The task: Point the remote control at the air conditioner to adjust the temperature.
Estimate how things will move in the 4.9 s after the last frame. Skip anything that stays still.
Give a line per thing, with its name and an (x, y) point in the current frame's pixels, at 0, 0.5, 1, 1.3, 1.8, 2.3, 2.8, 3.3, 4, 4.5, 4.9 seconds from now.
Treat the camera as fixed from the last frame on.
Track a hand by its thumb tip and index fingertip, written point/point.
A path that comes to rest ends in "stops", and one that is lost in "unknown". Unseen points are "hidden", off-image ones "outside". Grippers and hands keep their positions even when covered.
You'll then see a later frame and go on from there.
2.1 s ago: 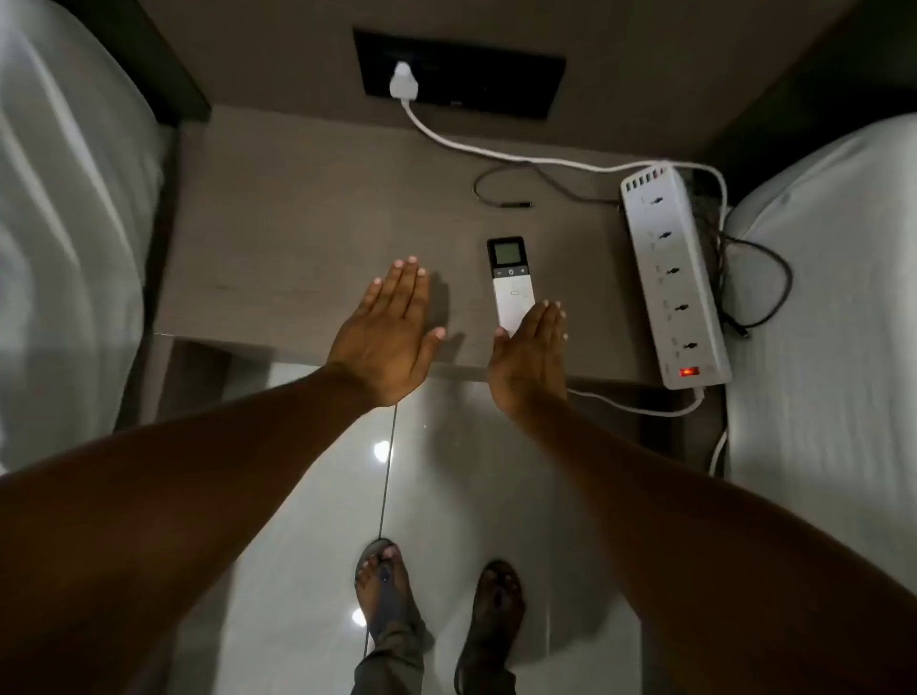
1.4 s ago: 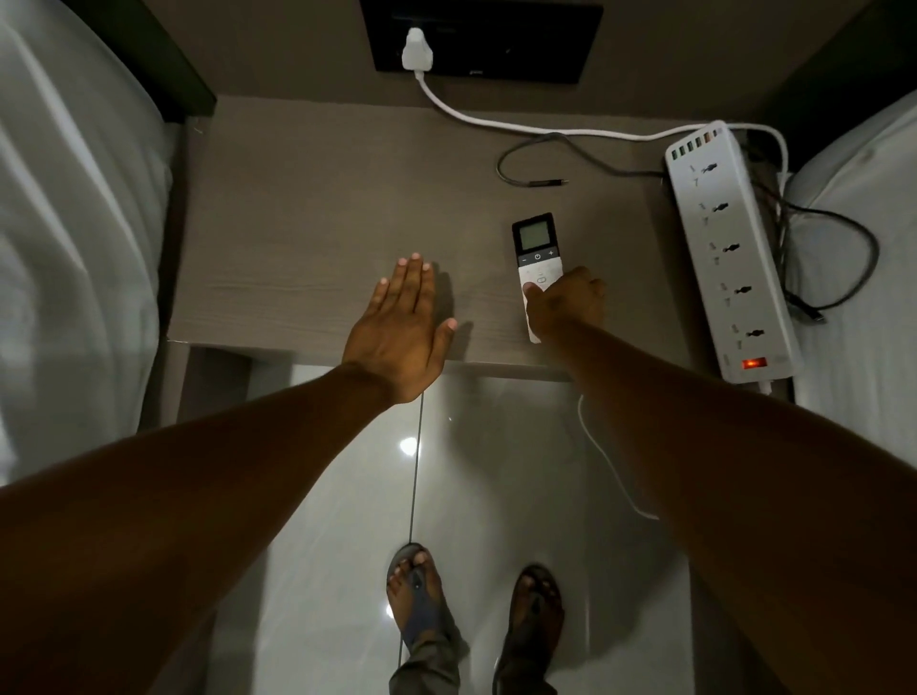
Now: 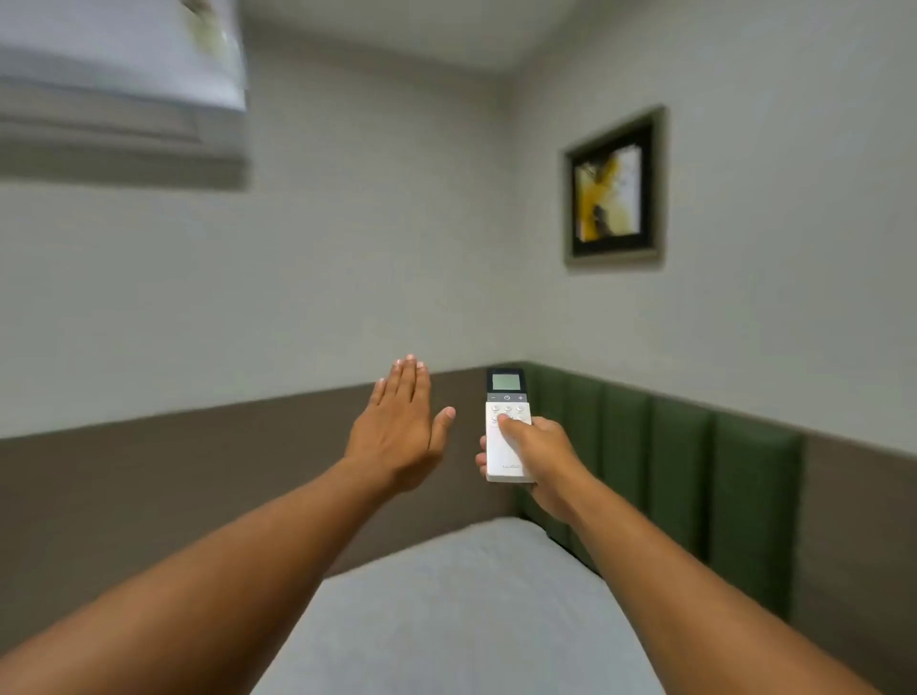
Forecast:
white air conditioner remote control: (509, 426) outside outside outside outside outside outside outside outside outside outside
left hand: (431, 400)/(404, 351) outside outside outside outside outside outside outside outside outside outside
right hand: (487, 416)/(481, 422) outside outside outside outside outside outside outside outside outside outside

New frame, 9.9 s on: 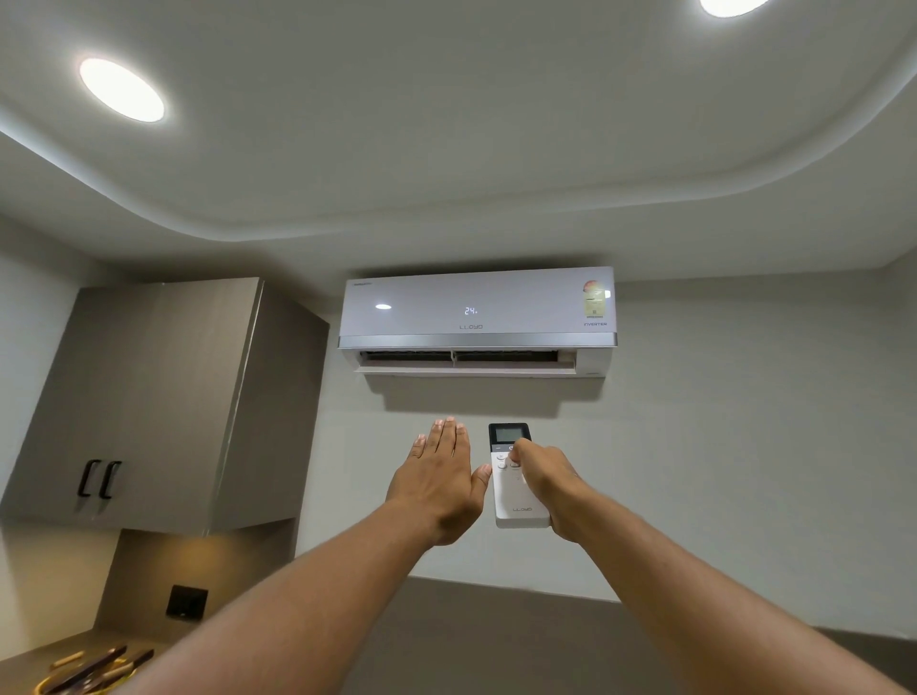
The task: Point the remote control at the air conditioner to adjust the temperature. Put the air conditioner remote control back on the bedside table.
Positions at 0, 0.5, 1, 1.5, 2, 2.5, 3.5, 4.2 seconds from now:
white air conditioner remote control: (516, 474) (542, 484) (839, 540) outside hidden hidden hidden hidden
left hand: (484, 464)/(461, 420) (514, 472)/(488, 429) (753, 514)/(708, 466) outside unknown
right hand: (515, 458)/(509, 468) (544, 467)/(539, 479) (828, 522)/(821, 539) outside unknown

